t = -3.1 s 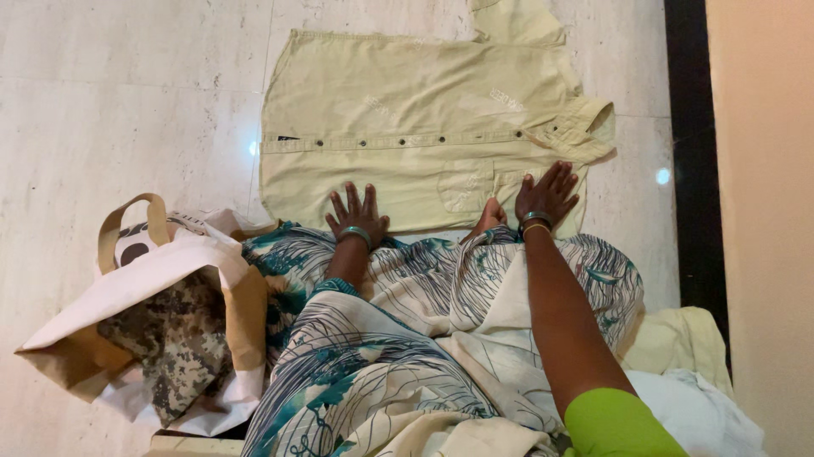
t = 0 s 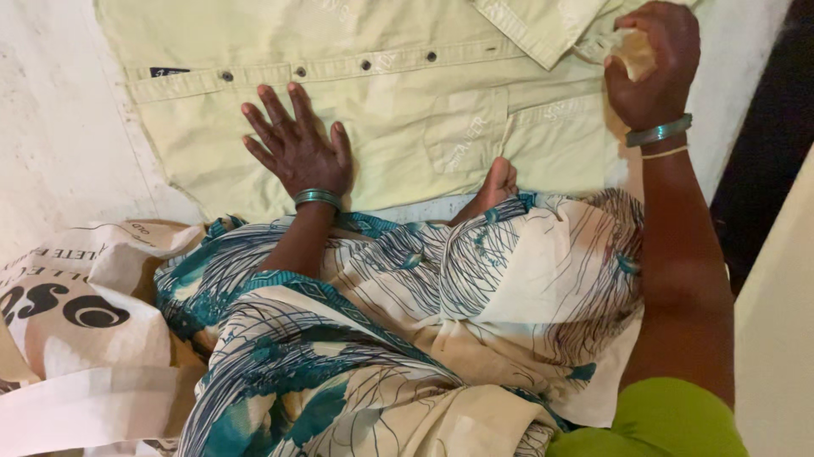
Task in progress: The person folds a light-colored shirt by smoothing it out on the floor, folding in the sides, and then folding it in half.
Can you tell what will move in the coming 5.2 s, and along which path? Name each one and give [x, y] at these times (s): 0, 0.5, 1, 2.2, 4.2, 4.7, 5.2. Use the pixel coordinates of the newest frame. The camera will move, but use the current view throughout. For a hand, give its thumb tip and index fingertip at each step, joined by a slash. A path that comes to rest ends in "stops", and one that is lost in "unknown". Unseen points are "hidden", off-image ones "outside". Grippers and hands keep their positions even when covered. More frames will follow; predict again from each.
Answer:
pale yellow button-up shirt: [375, 70] [381, 67] [385, 65] [385, 65] hidden [391, 75] [391, 75]
left hand: [340, 127]/[290, 83] [338, 129]/[288, 85] [340, 128]/[292, 82] outside [311, 77]/[267, 18] [309, 79]/[267, 22] [308, 100]/[260, 37]

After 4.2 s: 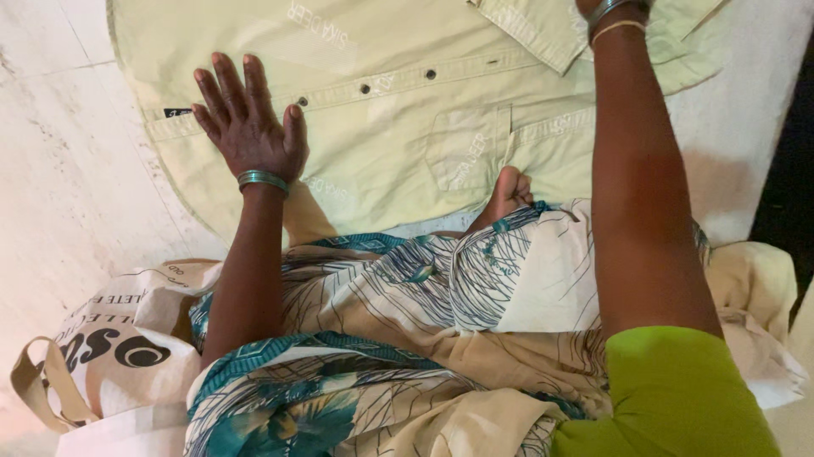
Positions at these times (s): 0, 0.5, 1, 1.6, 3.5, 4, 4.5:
pale yellow button-up shirt: hidden [383, 84] [383, 84] [383, 84] hidden hidden [398, 114]
left hand: [295, 103]/[248, 55] [294, 105]/[248, 57] [295, 125]/[242, 73] [317, 182]/[277, 144] [347, 189]/[300, 148] stops

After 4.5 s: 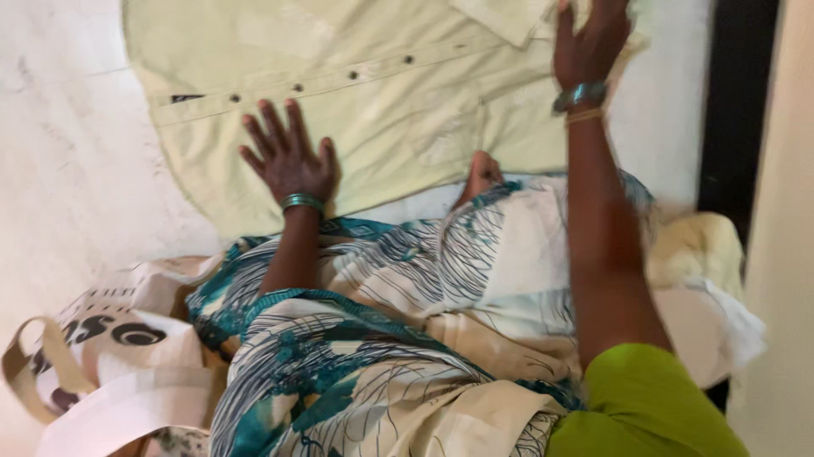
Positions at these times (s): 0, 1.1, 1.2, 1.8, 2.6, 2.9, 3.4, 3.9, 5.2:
pale yellow button-up shirt: [375, 74] [375, 99] [379, 97] [385, 107] [394, 90] [410, 101] [415, 125] [401, 98] [392, 111]
left hand: [328, 143]/[286, 100] [260, 206]/[227, 220] [263, 206]/[239, 217] [240, 192]/[236, 191] [242, 189]/[230, 188] [240, 208]/[199, 204] [198, 224]/[190, 207] [190, 98]/[167, 99] [273, 154]/[220, 134]

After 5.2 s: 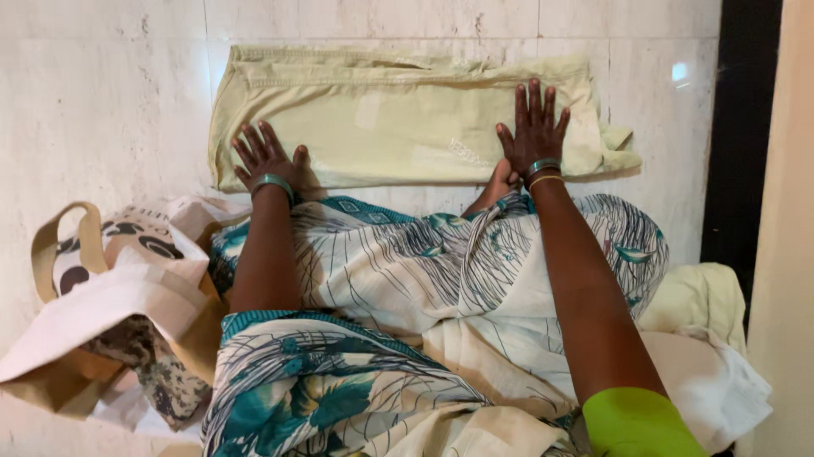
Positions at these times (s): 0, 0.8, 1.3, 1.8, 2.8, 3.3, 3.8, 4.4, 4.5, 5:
left hand: [304, 145]/[261, 120] [356, 124]/[322, 80] [345, 127]/[313, 87] [334, 105]/[292, 79] [253, 106]/[209, 83] [385, 128]/[345, 83] [364, 122]/[323, 75] [307, 96]/[270, 72] [384, 118]/[362, 79] [283, 87]/[241, 60]
right hand: [499, 126]/[523, 85] [530, 113]/[565, 79] [524, 115]/[558, 72] [528, 114]/[558, 71] [513, 114]/[544, 74] [536, 94]/[553, 97] [575, 101]/[601, 78] [523, 113]/[542, 77] stops

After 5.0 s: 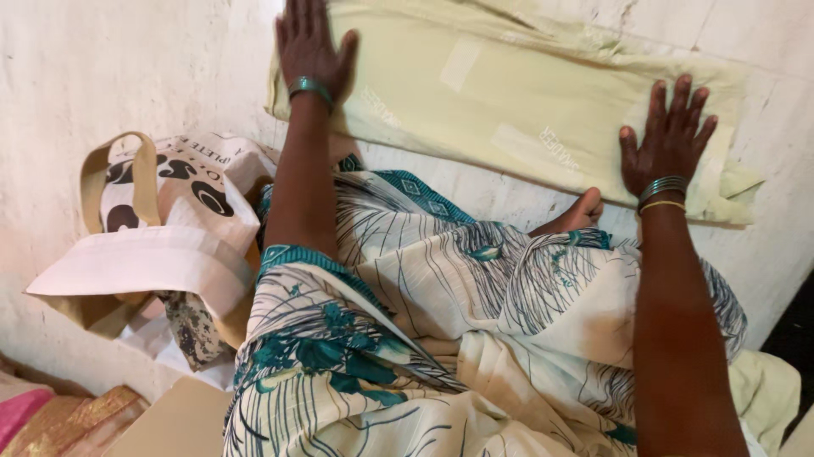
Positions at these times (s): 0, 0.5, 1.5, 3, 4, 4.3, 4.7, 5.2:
left hand: [356, 34]/outside [477, 141]/[457, 87] [449, 143]/[429, 91] [444, 140]/[425, 91] stops
right hand: [621, 127]/[661, 83] [602, 123]/[638, 83] [595, 129]/[638, 88] [704, 160]/[748, 170] [652, 119]/[707, 99] [646, 125]/[708, 102] [586, 132]/[623, 92] [629, 121]/[688, 94]

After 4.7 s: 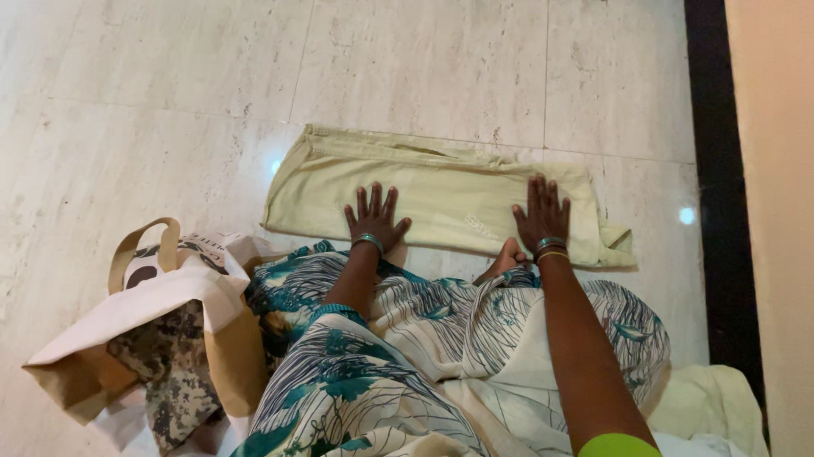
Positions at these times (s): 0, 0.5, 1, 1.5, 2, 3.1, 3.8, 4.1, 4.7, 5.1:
left hand: [409, 221]/[392, 188] [409, 220]/[394, 186] [410, 216]/[393, 182] [514, 213]/[512, 172] [361, 146]/[341, 122] [335, 170]/[306, 145] [391, 180]/[368, 144] [370, 183]/[343, 152] [368, 185]/[342, 153] [411, 186]/[393, 150]
right hand: [515, 207]/[533, 178] [542, 195]/[575, 175] [543, 193]/[578, 174] [550, 185]/[584, 163] [554, 186]/[587, 165] [541, 190]/[575, 171] [536, 191]/[569, 167] [529, 192]/[562, 167] [562, 188]/[588, 167] [536, 187]/[567, 162]

